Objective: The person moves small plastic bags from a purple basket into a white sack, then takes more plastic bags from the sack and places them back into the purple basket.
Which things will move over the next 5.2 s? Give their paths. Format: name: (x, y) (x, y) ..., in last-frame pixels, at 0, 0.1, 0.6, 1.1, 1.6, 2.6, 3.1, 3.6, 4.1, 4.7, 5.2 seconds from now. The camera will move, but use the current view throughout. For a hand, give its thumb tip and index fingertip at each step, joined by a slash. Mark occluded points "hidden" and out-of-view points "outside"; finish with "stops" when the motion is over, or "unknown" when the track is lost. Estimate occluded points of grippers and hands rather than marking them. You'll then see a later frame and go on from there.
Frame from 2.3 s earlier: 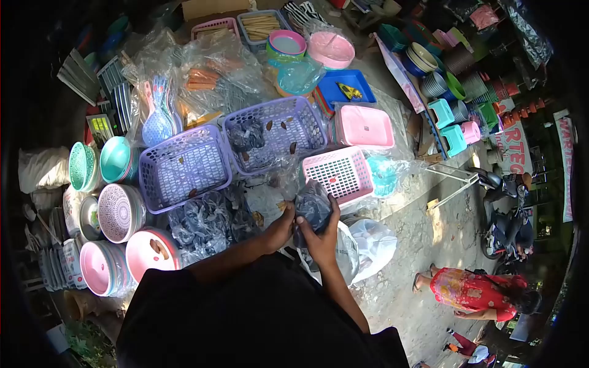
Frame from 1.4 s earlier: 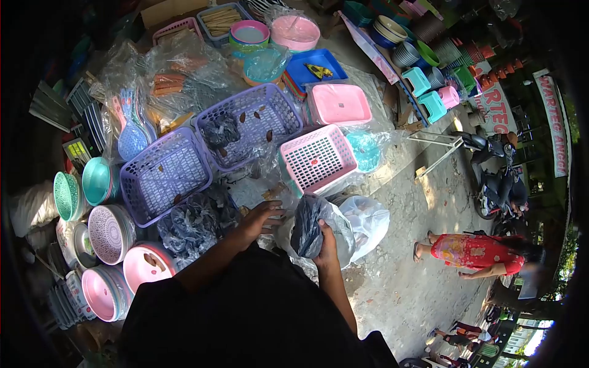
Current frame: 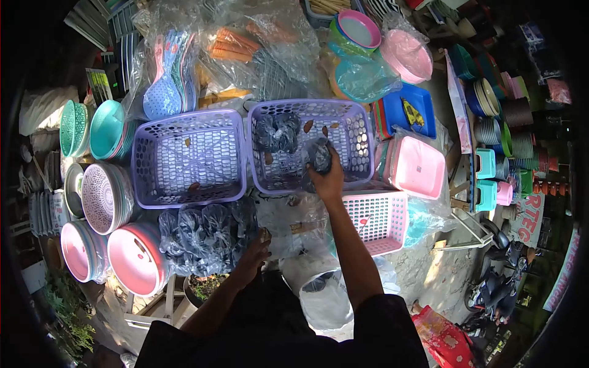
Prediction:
dark plastic-wrapped bundle: (318, 155) (315, 134) (305, 130) stops
dark plastic-wrapped bundle: hidden hidden hidden hidden hidden (318, 284) (361, 343) (373, 359) (364, 358) (359, 343) (362, 353)
left hand: (265, 248)/(261, 235) (258, 253)/(258, 240) (260, 253)/(257, 238) (286, 284)/(284, 271) (303, 305)/(308, 288) (310, 314)/(314, 298) (362, 330)/(373, 331) (372, 340)/(380, 343) (368, 337)/(378, 342) (366, 335)/(376, 337) (369, 337)/(374, 338)
right hand: (310, 165)/(329, 144) (306, 144)/(323, 124) (291, 154)/(303, 133) (301, 297)/(304, 298) (307, 281)/(314, 279) (321, 294)/(324, 287) (363, 358)/(376, 350) outside outside outside outside/(383, 364)

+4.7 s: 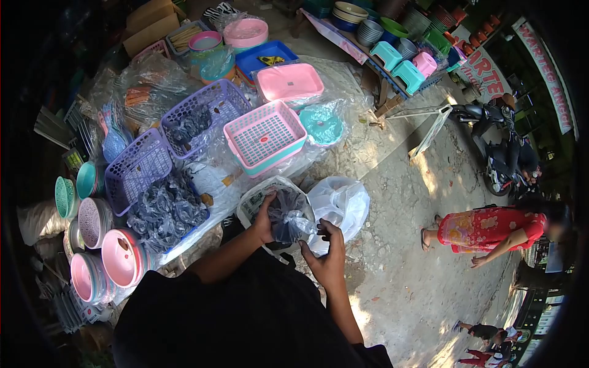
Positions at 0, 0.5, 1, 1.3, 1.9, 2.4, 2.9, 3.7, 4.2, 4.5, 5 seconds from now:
dark plastic-wrapped bundle: (290, 217) (293, 220) (310, 219) (337, 228) (324, 216) (246, 163) (210, 101) (215, 111) stops
left hand: (273, 192)/(297, 196) (283, 196)/(302, 202) (294, 204)/(305, 208) (290, 204)/(303, 210) (249, 199)/(259, 202) (195, 170)/(194, 167) (197, 159)/(194, 150) (197, 160)/(194, 149) (207, 171)/(197, 162) (246, 220)/(238, 211) (241, 221)/(235, 214)
right hand: (304, 244)/(323, 222) (281, 241)/(307, 207) (320, 211)/(317, 204) (353, 220)/(340, 207) (341, 206)/(323, 196) (237, 164)/(245, 152) (205, 107)/(211, 95) (190, 133)/(190, 123) (267, 220)/(269, 218) (279, 230)/(282, 232) (267, 232)/(269, 222)

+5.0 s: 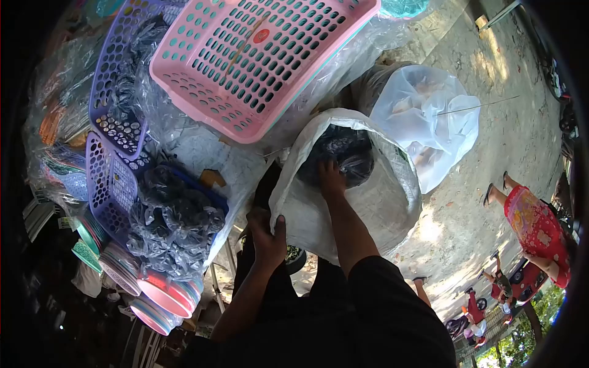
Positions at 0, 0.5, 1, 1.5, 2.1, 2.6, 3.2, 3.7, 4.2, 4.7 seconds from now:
dark plastic-wrapped bundle: hidden (327, 169) (344, 234) outside outside outside (485, 299) (492, 288) (446, 286) (205, 126)
left hand: (281, 220)/(266, 211) (282, 229)/(263, 209) (291, 256)/(274, 225) outside outside outside/(461, 350) unknown
right hand: (324, 176)/(322, 160) (327, 182)/(327, 171) (355, 263)/(369, 251) unknown

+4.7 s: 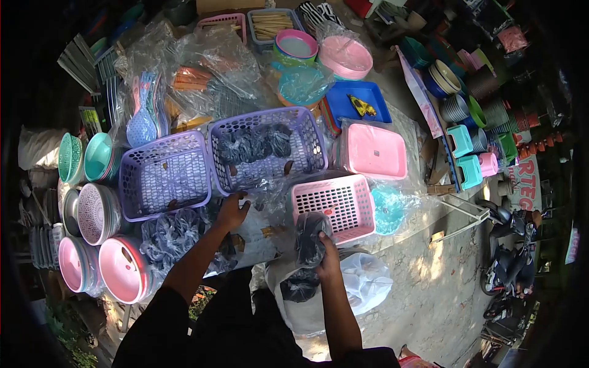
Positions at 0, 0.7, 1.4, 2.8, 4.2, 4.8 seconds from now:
dark plastic-wrapped bundle: (312, 238) (297, 132) stops
dark plastic-wrapped bundle: hidden hidden hidden (297, 284) (332, 340) (352, 343)
left hand: (247, 202)/(244, 194) (245, 181)/(242, 181) (246, 182)/(244, 182) (288, 281)/(286, 267) (331, 317)/(348, 325) (344, 330)/(358, 324)
right hand: (322, 234)/(315, 229) (290, 141)/(293, 126) (274, 193)/(272, 183) (296, 288)/(297, 283) outside (339, 350)/(366, 337)

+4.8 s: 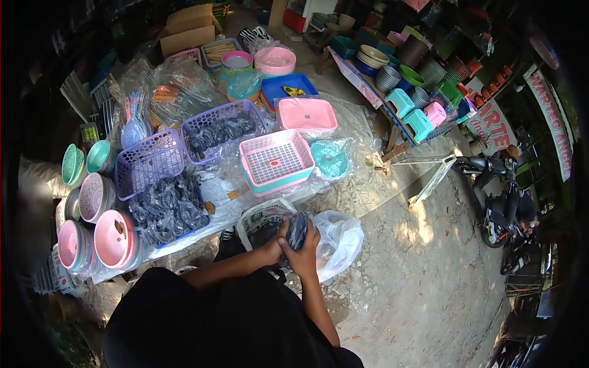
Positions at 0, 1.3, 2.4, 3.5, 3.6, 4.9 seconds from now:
dark plastic-wrapped bundle: (296, 231) (247, 209) (203, 158) (200, 153) stops
left hand: (285, 219)/(304, 223) (236, 205)/(255, 214) (184, 187)/(192, 191) (232, 217)/(228, 220) (237, 225)/(232, 221) (237, 234)/(231, 224)
right hand: (284, 239)/(307, 221) (236, 212)/(251, 194) (202, 164)/(202, 154) (274, 255)/(278, 254) (271, 256)/(275, 254) (268, 246)/(279, 227)

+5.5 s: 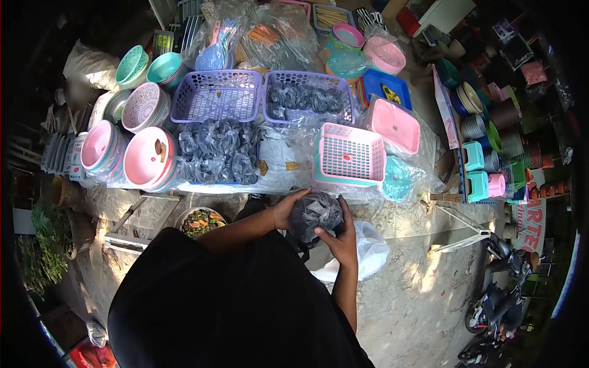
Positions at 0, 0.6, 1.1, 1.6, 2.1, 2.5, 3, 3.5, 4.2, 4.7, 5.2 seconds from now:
dark plastic-wrapped bundle: (316, 216) (327, 226) (345, 236) (366, 264) (313, 186) (291, 118) (294, 110) (289, 111) (292, 111) hidden hidden
left hand: (310, 188)/(326, 202) (320, 199)/(337, 210) (346, 212)/(354, 216) (305, 185)/(314, 194) (304, 171)/(309, 176) (258, 129)/(266, 140) (238, 136)/(244, 141) (244, 140)/(250, 146) (261, 173)/(261, 172) (281, 214)/(280, 193) (288, 217)/(287, 200)
right hand: (316, 230)/(338, 201) (320, 253)/(351, 234) (353, 236)/(360, 229) (382, 269)/(378, 252) (307, 189)/(318, 178) (283, 129)/(302, 115) (286, 115)/(305, 105) (283, 114)/(297, 110) (274, 184)/(278, 180) (302, 236)/(309, 238) (298, 238)/(307, 253)

